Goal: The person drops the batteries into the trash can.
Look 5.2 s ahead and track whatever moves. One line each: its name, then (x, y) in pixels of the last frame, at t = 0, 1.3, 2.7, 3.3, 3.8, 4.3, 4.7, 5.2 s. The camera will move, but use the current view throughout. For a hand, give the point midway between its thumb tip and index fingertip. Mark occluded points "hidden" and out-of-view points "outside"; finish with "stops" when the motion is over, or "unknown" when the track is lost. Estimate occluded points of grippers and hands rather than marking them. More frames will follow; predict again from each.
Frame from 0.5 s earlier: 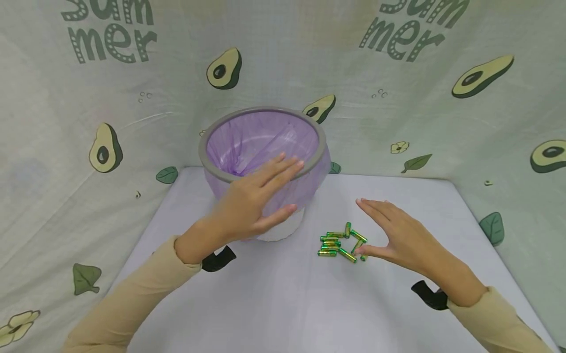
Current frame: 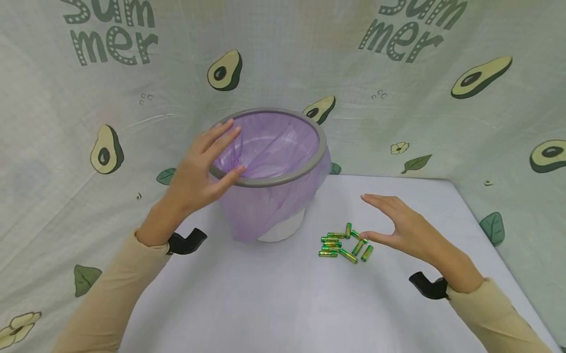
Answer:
green and gold battery: (358, 236) (358, 236) (358, 236) (358, 236) (361, 233) (362, 234) (363, 235) (366, 226)
left hand: (239, 149) (204, 151) stops
right hand: (368, 219) (374, 221) (376, 238) (372, 241) (370, 242) (371, 243) (373, 241) (376, 231)

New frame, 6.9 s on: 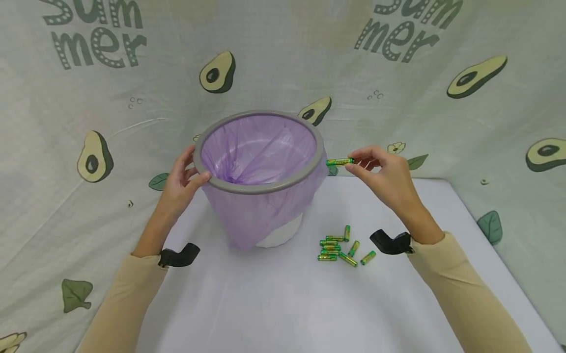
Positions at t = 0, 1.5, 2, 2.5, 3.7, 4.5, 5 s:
right hand: (352, 162) (319, 150) (330, 155) (347, 169) (376, 220) (378, 247) (378, 254)

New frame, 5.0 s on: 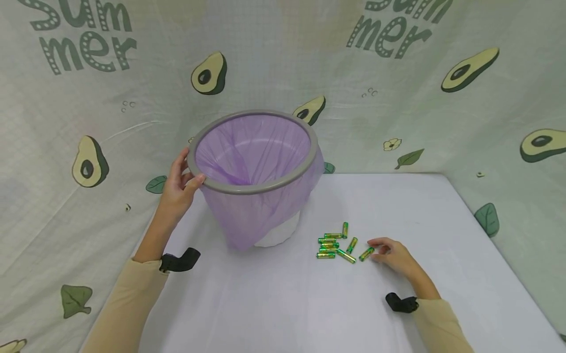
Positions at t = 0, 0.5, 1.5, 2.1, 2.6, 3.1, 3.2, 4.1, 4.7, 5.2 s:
green and gold battery: (366, 254) (365, 254) (365, 248) (360, 217) (351, 190) (328, 168) (321, 166) hidden hidden hidden
right hand: (374, 252) (373, 257) (374, 251) (371, 222) (363, 192) (341, 169) (334, 167) (286, 171) (299, 170) (326, 174)

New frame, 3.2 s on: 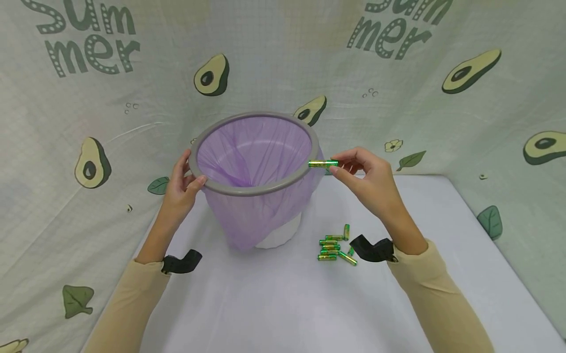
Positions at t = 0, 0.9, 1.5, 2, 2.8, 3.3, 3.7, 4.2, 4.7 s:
right hand: (335, 166) (288, 170) (300, 169) (327, 174) (357, 197) (363, 212) (365, 222) (361, 232) (358, 244)

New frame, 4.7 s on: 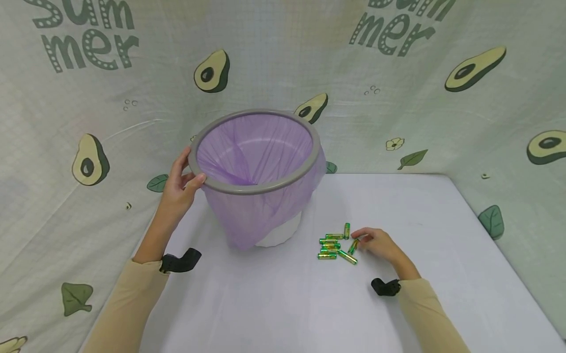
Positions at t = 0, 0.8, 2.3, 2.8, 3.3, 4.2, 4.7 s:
green and gold battery: (354, 246) (354, 246) (352, 198) (344, 167) (325, 147) hidden hidden
right hand: (359, 244) (360, 251) (357, 200) (349, 168) (330, 147) (326, 151) (338, 163)

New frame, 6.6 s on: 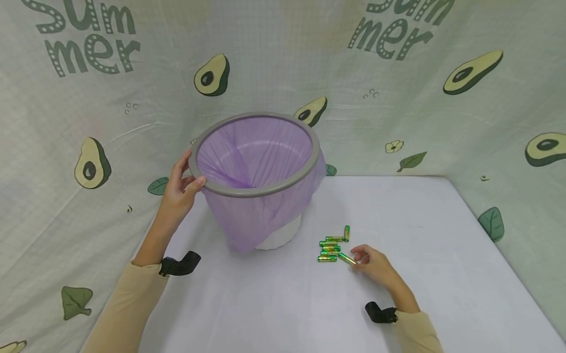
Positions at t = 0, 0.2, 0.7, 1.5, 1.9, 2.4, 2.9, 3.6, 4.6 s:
green and gold battery: (348, 259) (348, 259) (347, 259) (351, 249) (351, 221) (333, 177) (284, 169) (245, 173) hidden
right hand: (355, 264) (355, 265) (356, 267) (358, 249) (360, 220) (344, 174) (288, 164) (242, 165) (302, 157)

